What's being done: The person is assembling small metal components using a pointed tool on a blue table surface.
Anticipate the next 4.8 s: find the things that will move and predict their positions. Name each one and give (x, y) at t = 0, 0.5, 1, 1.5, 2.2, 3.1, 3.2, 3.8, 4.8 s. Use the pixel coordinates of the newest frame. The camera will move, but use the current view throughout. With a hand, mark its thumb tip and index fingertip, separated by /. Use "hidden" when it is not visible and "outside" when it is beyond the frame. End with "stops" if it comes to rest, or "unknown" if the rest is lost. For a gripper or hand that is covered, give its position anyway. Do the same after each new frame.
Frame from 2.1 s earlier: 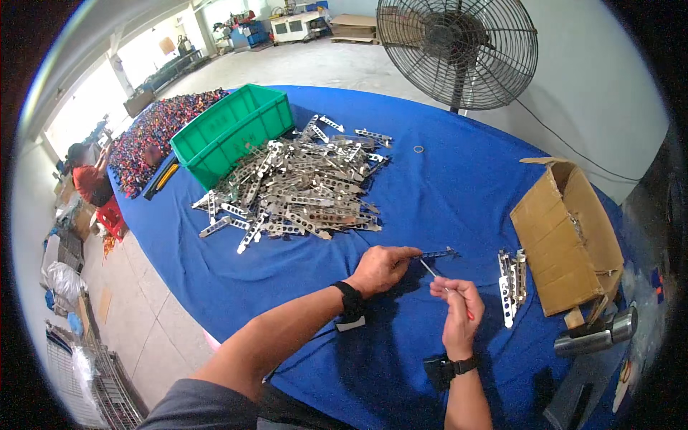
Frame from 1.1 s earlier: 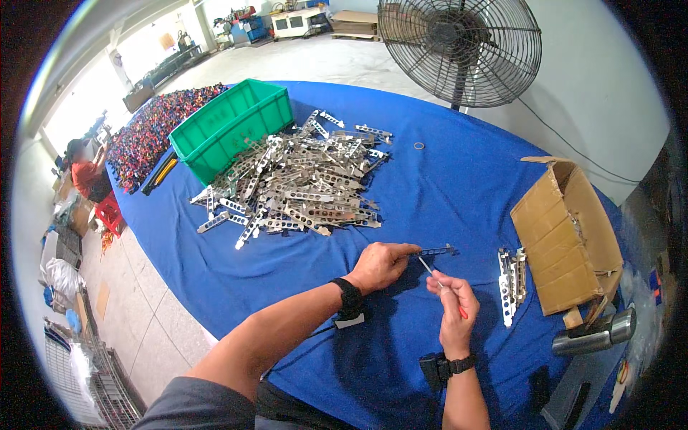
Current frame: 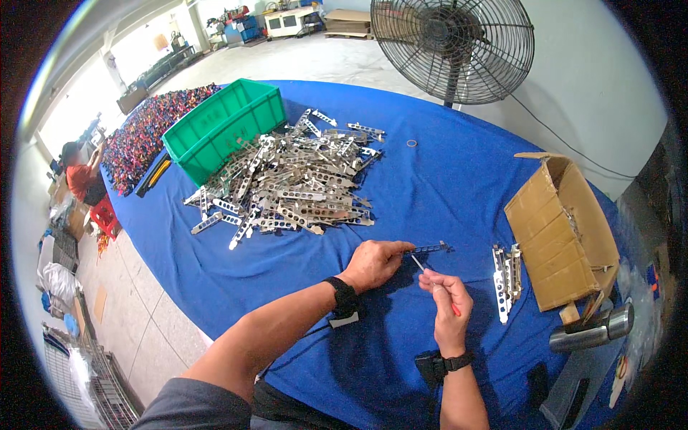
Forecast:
thin pointed metal file with red handle: (432, 281) (435, 280) (456, 284) (485, 277) (446, 282) (439, 289) (438, 289) (435, 287) (448, 272)
perforated metal strip: (425, 248) (424, 249) (439, 256) (467, 262) (494, 269) stops
perforated metal strip: hidden hidden hidden hidden hidden (324, 188) (329, 193) (401, 239) (411, 245)
left hand: (400, 254)/(411, 244) (400, 253)/(410, 244) (405, 260)/(410, 250) (409, 263)/(412, 252) (402, 258)/(404, 252) (305, 199)/(316, 189) (317, 201)/(322, 181) (376, 222)/(372, 219) (388, 246)/(395, 239)
right hand: (441, 283)/(433, 278) (440, 282)/(432, 277) (472, 279)/(464, 273) (506, 271)/(501, 263) (480, 272)/(472, 266) (471, 273)/(459, 268) (469, 273)/(459, 268) (469, 273)/(459, 267) (460, 274)/(454, 267)

